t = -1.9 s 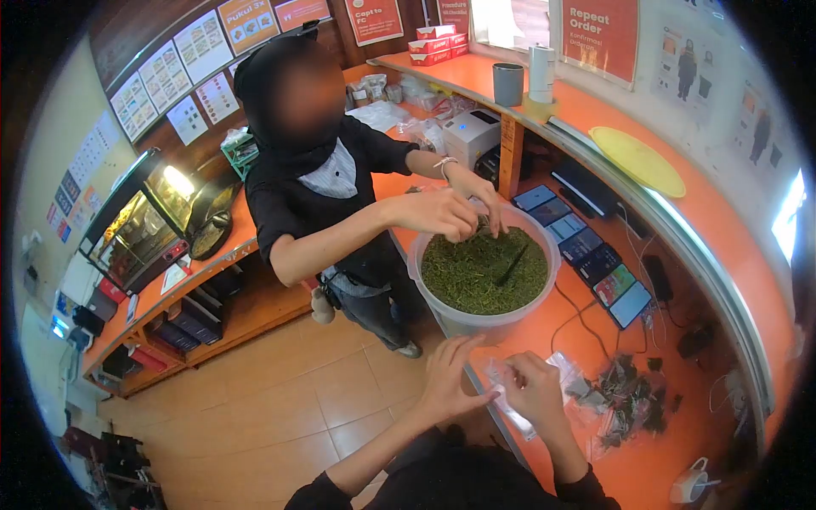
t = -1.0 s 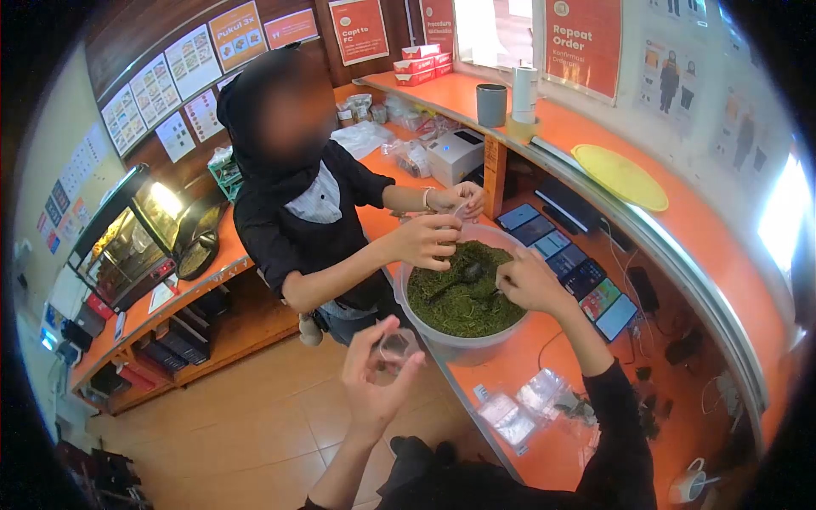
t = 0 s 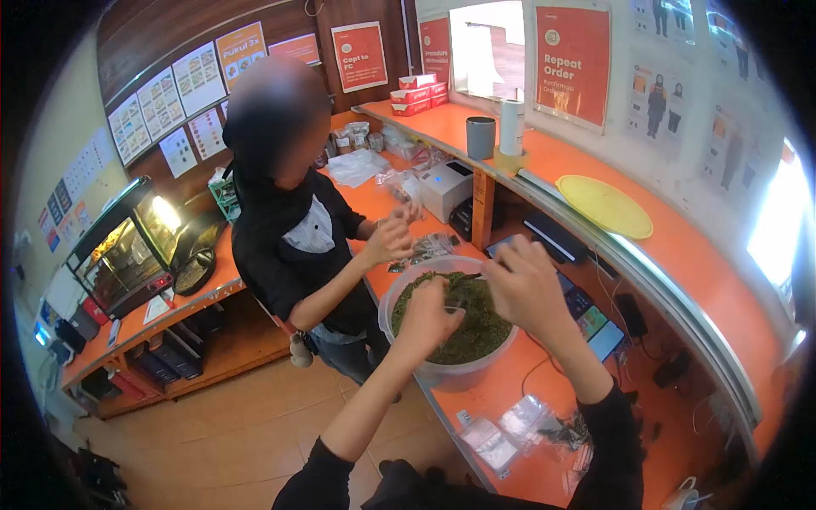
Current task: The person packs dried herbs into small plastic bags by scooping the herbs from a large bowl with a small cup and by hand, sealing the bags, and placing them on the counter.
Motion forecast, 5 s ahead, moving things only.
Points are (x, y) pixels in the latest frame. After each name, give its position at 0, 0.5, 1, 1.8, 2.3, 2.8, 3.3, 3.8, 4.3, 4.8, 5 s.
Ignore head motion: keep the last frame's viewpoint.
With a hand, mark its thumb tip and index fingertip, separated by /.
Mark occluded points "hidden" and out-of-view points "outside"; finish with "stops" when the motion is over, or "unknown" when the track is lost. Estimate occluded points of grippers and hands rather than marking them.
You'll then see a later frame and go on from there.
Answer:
black plastic spoon: (474, 277) hidden hidden (477, 319) stops
small clear zip bag: (451, 315) (439, 294) (448, 330) (470, 394) hidden hidden hidden hidden hidden hidden hidden
small clear zip bag: hidden hidden hidden hidden hidden (492, 423) (469, 426) (468, 430) (465, 421) (453, 417) (430, 421)
left hand: (460, 313)/(445, 283) (455, 303)/(433, 279) (429, 320)/(426, 313) (456, 380)/(457, 375) (482, 421)/(486, 413) (482, 415)/(488, 418) (462, 421)/(466, 425) (470, 434)/(467, 433) (461, 423)/(454, 391) (458, 430)/(449, 392) (446, 425)/(433, 391)
right hand: (494, 283)/(496, 276) (453, 307)/(452, 286) (461, 319)/(465, 318) (505, 384)/(511, 383) (516, 425)/(522, 419) (495, 430)/(497, 425) (473, 433)/(476, 426) (470, 435)/(473, 438) (477, 416)/(476, 408) (460, 409)/(468, 412) (477, 331)/(475, 324)

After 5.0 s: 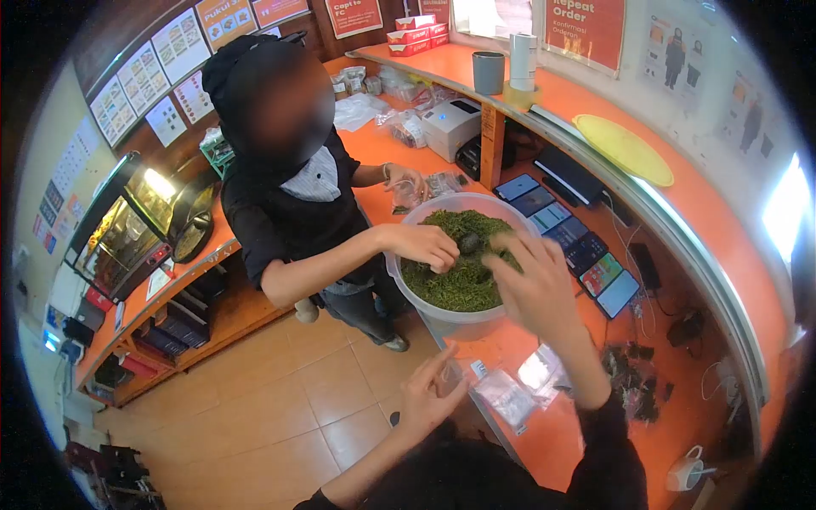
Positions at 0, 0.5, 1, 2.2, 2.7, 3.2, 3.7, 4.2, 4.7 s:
black plastic spoon: (493, 262) (490, 264) (517, 248) hidden hidden (497, 265) stops
small clear zip bag: (447, 376) (386, 350) (416, 298) (470, 250) (476, 277) (490, 333) (457, 402) hidden hidden
left hand: (464, 381)/(450, 343) (401, 357)/(382, 330) (433, 317)/(402, 260) (497, 254)/(472, 238) (469, 262)/(465, 259) (469, 313)/(469, 308) (428, 405)/(431, 394) (394, 488)/(374, 491) (375, 467)/(353, 470)
right hand: (501, 274)/(498, 267) (501, 257)/(504, 255) (523, 238)/(528, 241) (483, 259)/(485, 242) (492, 264)/(503, 258) (516, 334)/(525, 334) (438, 403)/(448, 402) (420, 431)/(422, 419) (424, 408)/(427, 400)

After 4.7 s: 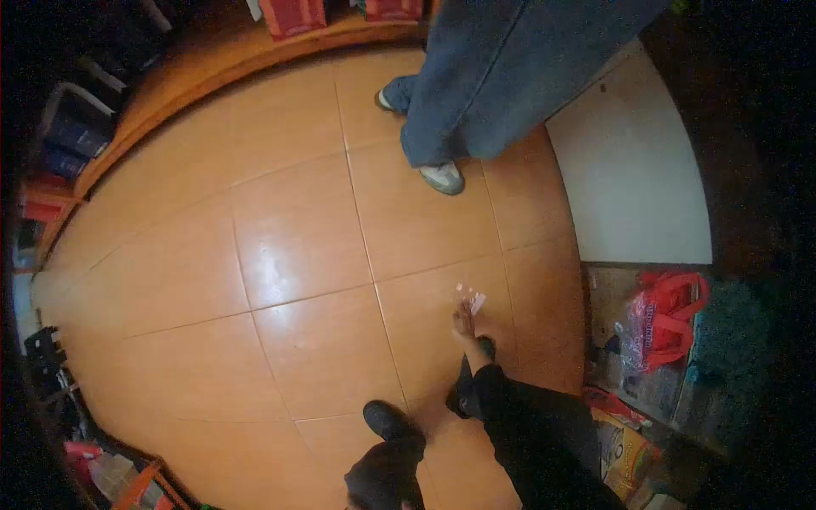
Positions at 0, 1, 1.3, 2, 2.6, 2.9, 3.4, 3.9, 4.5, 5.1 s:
small clear zip bag: (472, 300) (439, 334) outside hidden hidden hidden hidden hidden hidden hidden
left hand: (407, 502)/(347, 496) outside outside unknown
right hand: (450, 311)/(458, 296) (428, 337)/(435, 316) outside unknown

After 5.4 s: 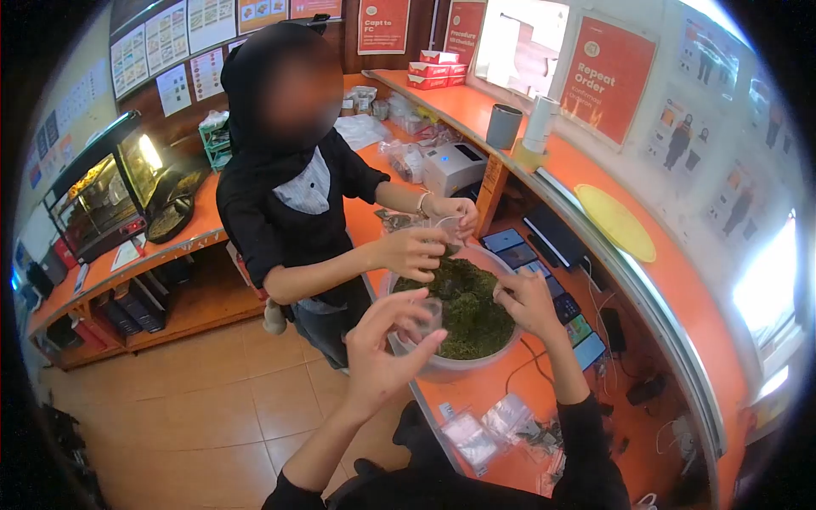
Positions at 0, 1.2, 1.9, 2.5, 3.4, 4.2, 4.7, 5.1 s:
small clear zip bag: (421, 319) (463, 290) (489, 353) (598, 405) hidden hidden hidden hidden
small clear zip bag: hidden hidden hidden hidden (508, 411) (480, 432) (462, 413) (451, 416)
left hand: (438, 336)/(427, 313) (481, 303)/(462, 267) (481, 336)/(482, 335) (532, 387)/(537, 367) (496, 400)/(500, 401) (476, 433)/(476, 426) (451, 417)/(444, 394) (450, 426)/(440, 384)
right hand: (498, 298)/(500, 301) (473, 309)/(479, 278) (496, 338)/(504, 334) (602, 400)/(613, 399) (505, 412)/(514, 408) (479, 434)/(480, 437) (475, 408)/(480, 406) (468, 409)/(471, 406)

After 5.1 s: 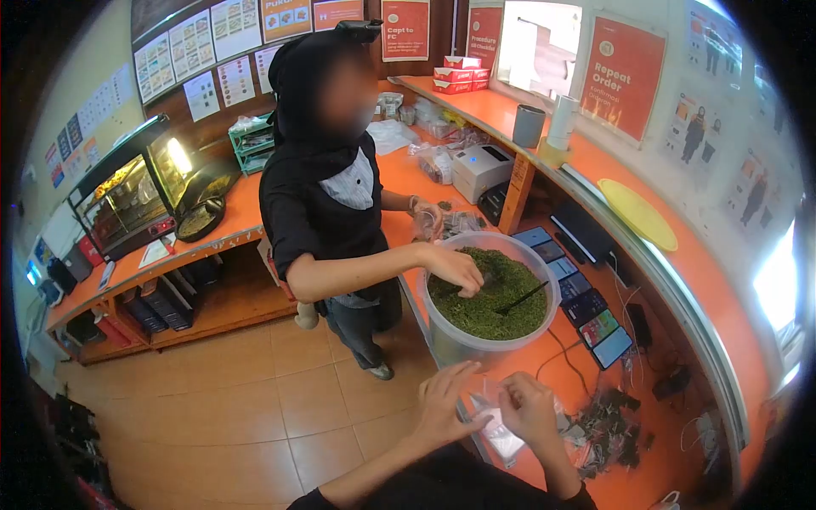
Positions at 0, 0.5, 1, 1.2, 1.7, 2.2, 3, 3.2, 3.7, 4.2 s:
black plastic spoon: (520, 300) (518, 300) (515, 301) (522, 296) (529, 261) (541, 279) (529, 292) (527, 295) (520, 303) (520, 303)
small clear zip bag: (486, 397) (460, 395) (415, 342) (443, 294) (500, 293) (502, 284) (526, 303) (531, 328) (543, 374) (617, 400)
left hand: (484, 408)/(476, 364) (474, 399)/(461, 368) (436, 349)/(414, 312) (464, 304)/(439, 264) (511, 299)/(500, 261) (514, 287)/(502, 252) (513, 293)/(509, 288) (521, 316)/(518, 309) (541, 361)/(540, 357) (526, 380)/(529, 389)
right hand: (503, 390)/(506, 386) (528, 301)/(522, 292) (522, 296)/(520, 298) (526, 297)/(525, 299) (557, 260)/(558, 261) (559, 286)/(559, 281) (542, 294)/(550, 289) (541, 316)/(549, 312) (552, 370)/(562, 363) (617, 409)/(627, 408)

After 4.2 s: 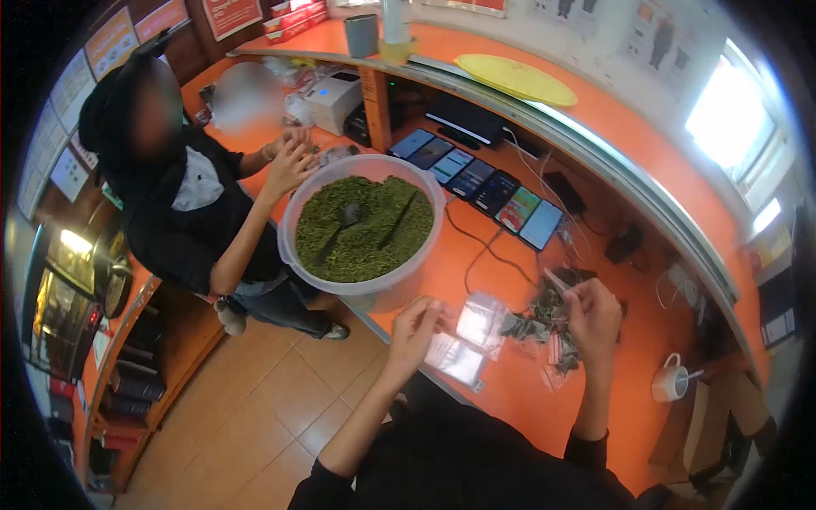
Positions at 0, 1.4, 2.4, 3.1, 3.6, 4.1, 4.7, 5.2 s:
black plastic spoon: (396, 222) (396, 222) (396, 222) (387, 232) (404, 231) (421, 196) (371, 185) hidden
small clear zip bag: hidden (436, 343) (410, 338) (354, 344) (293, 314) (366, 240) (369, 222) (338, 216)
left hand: (437, 306)/(447, 313) (427, 325)/(418, 322) (413, 363)/(387, 323) (377, 347)/(345, 321) (315, 321)/(274, 289) (386, 250)/(361, 215) (382, 219)/(358, 195) (360, 217)/(328, 194)
right hand: (564, 300)/(577, 296) (447, 355)/(452, 352) (426, 331)/(425, 325) (400, 218)/(390, 212) (409, 223)/(410, 223) (426, 189)/(428, 192) (391, 180)/(392, 172) (374, 226)/(363, 203)

